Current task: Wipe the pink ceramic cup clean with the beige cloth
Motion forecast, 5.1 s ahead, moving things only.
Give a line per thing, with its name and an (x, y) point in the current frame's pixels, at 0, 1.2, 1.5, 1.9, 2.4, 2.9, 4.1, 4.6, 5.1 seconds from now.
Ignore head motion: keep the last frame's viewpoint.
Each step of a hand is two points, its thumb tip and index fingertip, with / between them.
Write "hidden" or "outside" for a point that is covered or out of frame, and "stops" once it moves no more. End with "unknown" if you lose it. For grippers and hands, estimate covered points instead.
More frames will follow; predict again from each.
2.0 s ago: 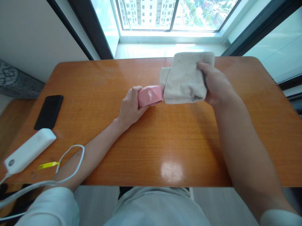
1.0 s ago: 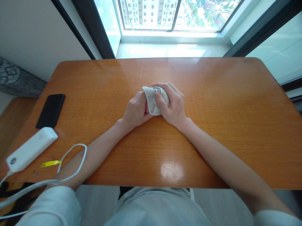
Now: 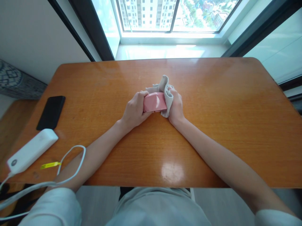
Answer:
beige cloth: hidden (166, 92) (161, 94) (151, 101) (160, 95) (163, 93) (162, 93) (160, 94) (164, 93)
left hand: (156, 109)/(150, 96) (152, 112)/(152, 98) (155, 113)/(150, 99) (156, 111)/(151, 102) (155, 112)/(149, 100) (155, 111)/(149, 99) (155, 110)/(148, 99) (156, 109)/(149, 98) (157, 111)/(149, 96)

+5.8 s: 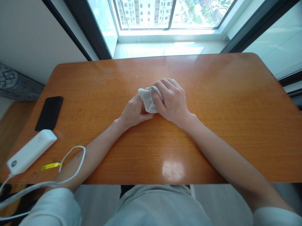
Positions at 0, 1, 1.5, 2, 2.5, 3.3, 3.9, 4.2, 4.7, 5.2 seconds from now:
pink ceramic cup: hidden (157, 99) (157, 99) (157, 99) (157, 99) (154, 102) (151, 105) (153, 102) (155, 100) (156, 99)
beige cloth: (150, 99) (167, 88) (150, 99) (151, 96) (167, 89) (163, 90) (156, 92) (159, 90) (162, 90) (166, 89)
left hand: (152, 112)/(149, 100) (157, 112)/(153, 96) (154, 110)/(149, 103) (155, 111)/(150, 100) (156, 111)/(152, 95) (153, 111)/(149, 106) (157, 111)/(151, 100) (157, 111)/(153, 96) stops
right hand: (152, 90)/(150, 94) (171, 79)/(160, 90) (153, 91)/(149, 92) (153, 85)/(150, 91) (171, 76)/(163, 88) (142, 100)/(137, 96) (159, 77)/(158, 92) (164, 73)/(163, 91) (166, 73)/(163, 89) (171, 73)/(165, 89)

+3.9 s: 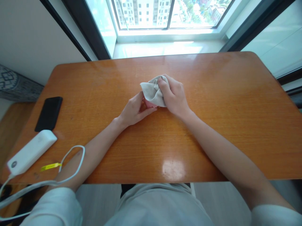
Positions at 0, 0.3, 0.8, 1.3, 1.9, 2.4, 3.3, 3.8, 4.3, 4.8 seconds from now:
pink ceramic cup: (151, 104) (152, 101) (154, 100) (156, 98) (154, 100) hidden hidden (151, 103) (156, 98) (155, 99)
beige cloth: (155, 91) (158, 89) (161, 89) (165, 88) (160, 89) (161, 90) (149, 98) (156, 91) (164, 89) (163, 90)
left hand: (157, 110)/(151, 99) (157, 110)/(152, 95) (157, 111)/(153, 92) (156, 110)/(153, 93) (155, 111)/(152, 92) (152, 110)/(149, 107) (154, 109)/(151, 102) (157, 109)/(153, 97) (157, 111)/(153, 93) (155, 111)/(151, 93)
right hand: (158, 76)/(158, 91) (163, 72)/(162, 90) (165, 73)/(162, 88) (170, 72)/(165, 88) (163, 75)/(160, 89) (145, 98)/(139, 91) (151, 88)/(146, 89) (160, 75)/(159, 91) (168, 72)/(165, 89) (167, 73)/(165, 89)

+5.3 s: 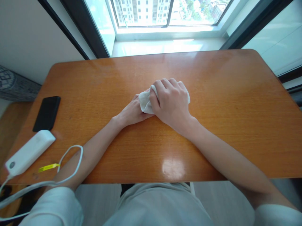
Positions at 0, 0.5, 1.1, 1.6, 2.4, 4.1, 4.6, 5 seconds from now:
pink ceramic cup: (147, 105) (140, 111) (157, 101) (154, 102) hidden (151, 105) (151, 102) (151, 101)
beige cloth: (153, 98) (148, 100) (163, 89) (160, 90) (151, 96) (155, 91) (159, 90) (160, 90)
left hand: (157, 112)/(156, 106) (156, 112)/(148, 105) (158, 114)/(152, 98) (156, 113)/(152, 97) (157, 111)/(152, 100) (157, 111)/(152, 98) (155, 111)/(149, 97) (150, 110)/(145, 110)
right hand: (152, 89)/(152, 93) (150, 89)/(150, 93) (165, 71)/(164, 88) (161, 73)/(161, 89) (151, 80)/(149, 90) (161, 71)/(156, 86) (165, 74)/(155, 82) (142, 102)/(133, 94)

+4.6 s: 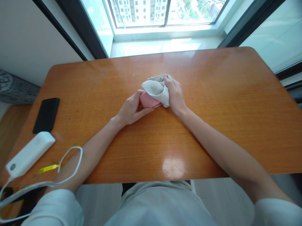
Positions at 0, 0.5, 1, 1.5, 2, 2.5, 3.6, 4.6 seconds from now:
beige cloth: (158, 89) (158, 90) (149, 95) (147, 99) (146, 103) (145, 100) (145, 103) (159, 93)
left hand: (154, 110)/(148, 97) (149, 110)/(144, 109) (155, 110)/(147, 103) (154, 112)/(149, 96) (155, 112)/(153, 102) (153, 111)/(147, 98) (151, 107)/(148, 97) (154, 109)/(148, 94)
right hand: (163, 73)/(154, 82) (141, 102)/(132, 94) (155, 79)/(147, 85) unknown

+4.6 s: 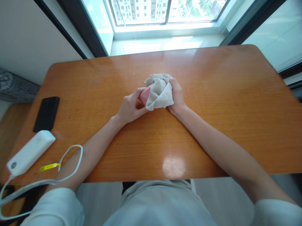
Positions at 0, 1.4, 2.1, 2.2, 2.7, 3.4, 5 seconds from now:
beige cloth: (159, 92) (155, 94) (146, 101) (146, 101) (152, 95) (146, 105) (148, 112)
left hand: (154, 108)/(148, 93) (153, 109)/(146, 97) (151, 106)/(142, 104) (152, 106)/(142, 104) (148, 104)/(139, 106) (149, 100)/(145, 95) (154, 108)/(149, 101)
right hand: (170, 70)/(160, 84) (169, 73)/(160, 85) (140, 100)/(132, 91) (140, 99)/(133, 90) (166, 72)/(160, 84) (137, 100)/(133, 91) (148, 90)/(146, 94)

